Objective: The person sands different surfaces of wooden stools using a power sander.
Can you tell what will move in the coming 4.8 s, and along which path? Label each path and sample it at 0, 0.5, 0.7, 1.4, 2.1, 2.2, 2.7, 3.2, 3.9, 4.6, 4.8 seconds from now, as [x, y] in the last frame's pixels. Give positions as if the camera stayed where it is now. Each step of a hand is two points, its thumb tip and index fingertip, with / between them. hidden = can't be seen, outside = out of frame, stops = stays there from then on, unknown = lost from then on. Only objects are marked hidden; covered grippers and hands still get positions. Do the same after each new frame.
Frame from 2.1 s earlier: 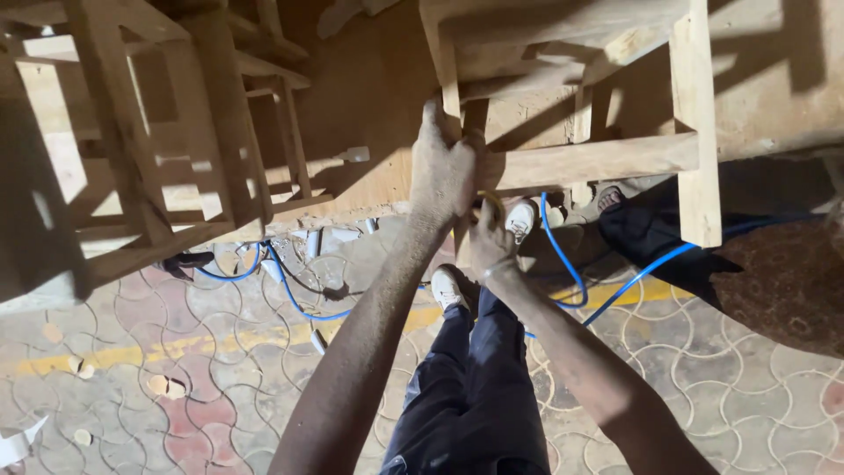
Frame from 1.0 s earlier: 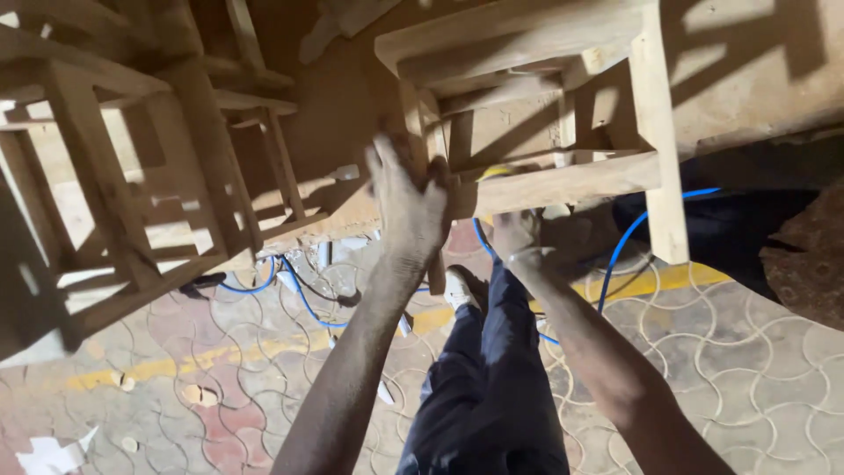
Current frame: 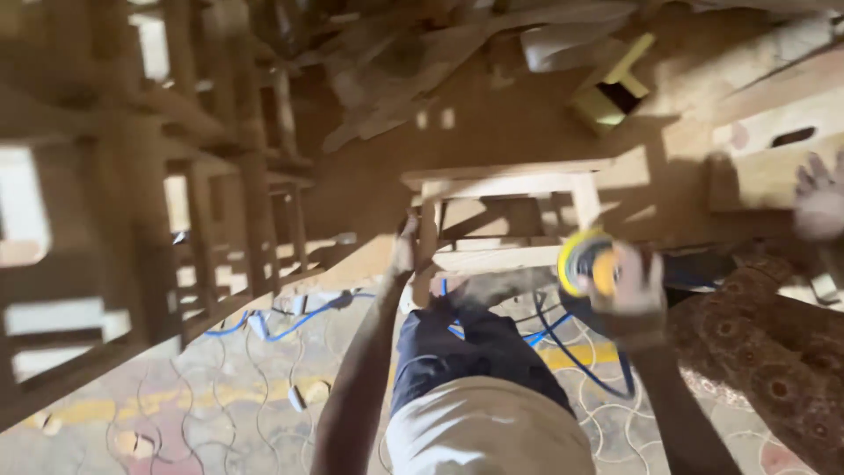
light wooden stool: [508, 218] [509, 214] [514, 219] [495, 225] [488, 217] [495, 206] [508, 202] [505, 212] [511, 215] [506, 212] [503, 214]
yellow and orange power sander: [589, 267] [422, 252] [409, 262] [416, 254] [506, 206] [541, 198] [440, 204] [578, 195] [577, 199] [607, 235] [607, 238]
left hand: [409, 214]/[426, 223] [377, 256]/[419, 246] [382, 254]/[424, 254] [353, 254]/[414, 254] [428, 242]/[429, 238] [425, 237]/[431, 229] [416, 237]/[433, 238] [424, 238]/[430, 235] [426, 242]/[431, 242] [435, 237]/[437, 238] [433, 238]/[436, 239]
right hand: [580, 278]/[617, 240] [420, 275]/[422, 234] [411, 286]/[410, 246] [416, 273]/[420, 237] [499, 208]/[524, 176] [535, 206]/[571, 164] [443, 221]/[443, 199] [569, 206]/[610, 165] [561, 214]/[593, 188] [595, 242]/[644, 218] [587, 252]/[631, 228]

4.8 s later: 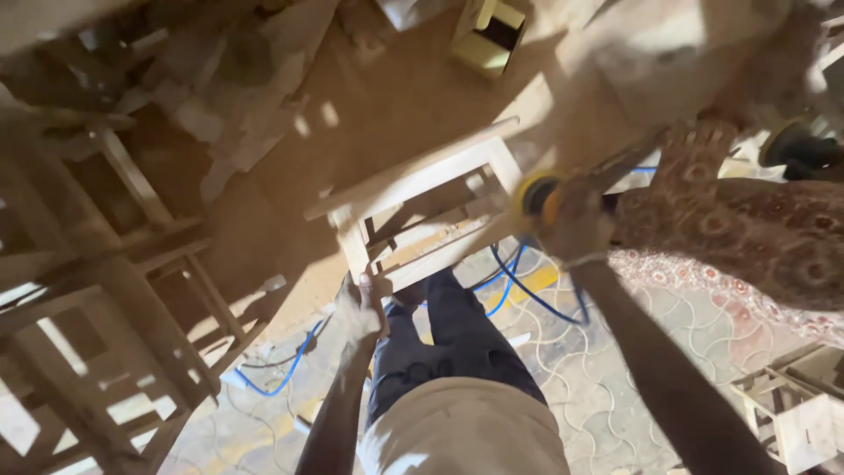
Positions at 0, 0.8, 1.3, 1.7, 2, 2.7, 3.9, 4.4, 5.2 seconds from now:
light wooden stool: [429, 214] [445, 196] [449, 192] [446, 195] [441, 210] [462, 190] [423, 211] [418, 220] [415, 220]
yellow and orange power sander: [541, 199] [422, 264] [454, 253] [535, 224] [525, 165] [550, 227] [324, 194] [457, 138] [438, 141]
left hand: [362, 271]/[370, 263] [371, 274]/[361, 256] [358, 262]/[380, 263] [384, 270]/[367, 254] [364, 264]/[371, 265] [374, 255]/[385, 254] [361, 260]/[343, 256] [362, 264]/[343, 256] [357, 267]/[339, 262]
right hand: [526, 220]/[561, 181] [426, 268]/[420, 226] [438, 269]/[460, 249] [519, 240]/[553, 209] [521, 181]/[550, 144] [523, 242]/[570, 219] [332, 242]/[317, 218] [431, 128]/[442, 94] [438, 209]/[445, 198]

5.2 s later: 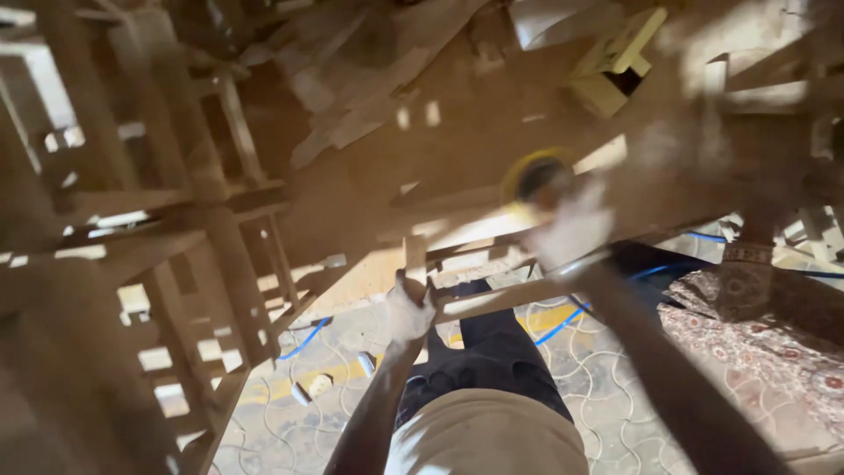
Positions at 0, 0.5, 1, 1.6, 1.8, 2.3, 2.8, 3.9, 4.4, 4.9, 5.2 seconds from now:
light wooden stool: [494, 251] [487, 256] [479, 246] [495, 235] [504, 236] [496, 225] [510, 231] [507, 249] [510, 243] [489, 247] [468, 236]
yellow and orange power sander: [541, 185] [604, 196] [612, 171] [586, 279] [540, 288] [533, 273] [527, 249] [439, 297] [461, 255] [521, 321] [577, 324]
left hand: [429, 282]/[411, 271] [422, 285]/[406, 285] [417, 278]/[397, 274] [432, 259]/[408, 248] [438, 263]/[412, 247] [434, 248]/[413, 237] [441, 261]/[419, 246] [440, 272]/[422, 256] [442, 266]/[424, 259] [551, 265]/[517, 234] [570, 249]/[522, 221]
right hand: [523, 248]/[532, 239] [605, 202]/[619, 171] [590, 195]/[633, 170] [570, 283]/[586, 261] [541, 294]/[553, 269] [534, 286]/[548, 252] [512, 263]/[531, 242] [433, 326]/[433, 298] [470, 276]/[473, 254] [516, 326]/[540, 305] [566, 330]/[599, 316]

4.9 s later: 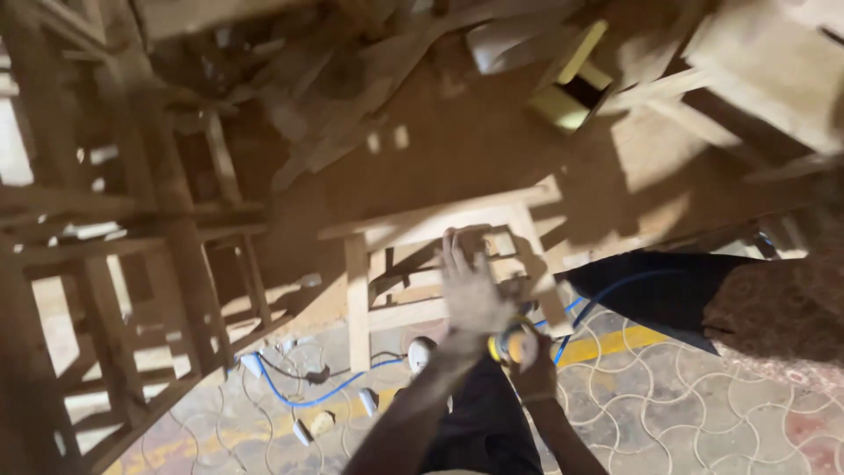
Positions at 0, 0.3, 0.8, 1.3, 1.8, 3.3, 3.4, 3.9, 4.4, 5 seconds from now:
light wooden stool: [446, 261] [427, 252] [459, 239] [486, 232] [470, 228] [476, 242] stops
yellow and orange power sander: [512, 346] [575, 347] [687, 319] [480, 234] [377, 238] [528, 277] [563, 281] [556, 310] [510, 304] [492, 306]
left hand: [517, 277]/[475, 244] [539, 258]/[486, 232] [379, 270]/[383, 266] [416, 273]/[415, 257] [419, 274]/[401, 254] [398, 273]/[410, 274] [397, 272]/[411, 278] [381, 268]/[402, 277] [390, 272]/[407, 270] [405, 280]/[403, 269]
right hand: [507, 352]/[532, 327] [562, 354]/[599, 335] [675, 333]/[750, 314] [481, 244]/[479, 186] [377, 257]/[372, 194] [543, 313]/[537, 257] [573, 308]/[571, 251] [545, 338]/[552, 281] [520, 342]/[511, 283] [497, 330]/[484, 273]

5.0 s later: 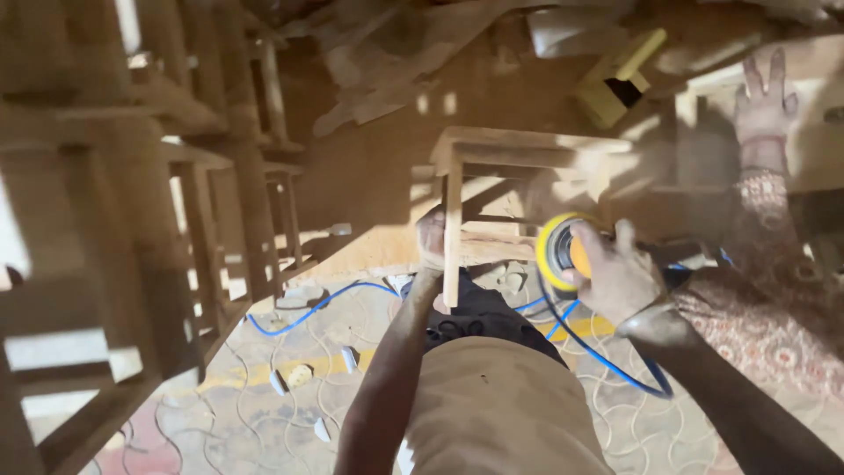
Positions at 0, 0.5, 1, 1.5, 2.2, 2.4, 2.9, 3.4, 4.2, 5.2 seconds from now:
light wooden stool: [525, 205] [532, 187] [534, 191] [520, 195] [523, 199] [515, 201] [519, 200] [518, 204] [530, 198] [520, 199]
yellow and orange power sander: [567, 252] [441, 200] [448, 233] [597, 241] [522, 239] [567, 226] [648, 221] [619, 160] [475, 95] [494, 131]
left hand: [454, 228]/[453, 218] [466, 224]/[459, 213] [480, 233]/[466, 207] [459, 221]/[459, 206] [462, 239]/[453, 217] [461, 248]/[449, 218] [452, 220]/[454, 215] [460, 228]/[460, 224] [456, 212]/[468, 213] [465, 226]/[461, 226]
right hand: [564, 274]/[567, 222] [449, 227]/[434, 180] [446, 246]/[444, 217] [593, 263]/[613, 209] [527, 261]/[509, 230] [561, 252]/[571, 210] [642, 237]/[653, 204] [607, 186]/[627, 151] [483, 112]/[454, 69] [503, 175]/[477, 149]

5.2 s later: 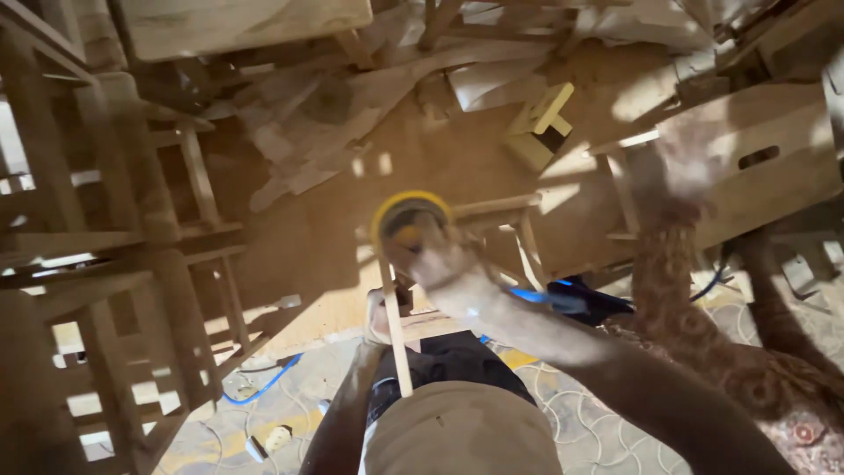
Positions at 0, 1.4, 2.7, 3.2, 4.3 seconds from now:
light wooden stool: [459, 270] [434, 270] [481, 256] [480, 246] [436, 267]
yellow and orange power sander: [411, 230] [518, 311] [429, 320] [451, 294] [500, 355]
left hand: [410, 305]/[406, 305] [394, 305]/[390, 302] [423, 281]/[405, 259] [423, 281]/[402, 257] [486, 223]/[490, 221]
right hand: [428, 269]/[398, 250] [513, 317]/[519, 295] [414, 342]/[412, 326] [455, 316]/[454, 293] [488, 359]/[501, 343]

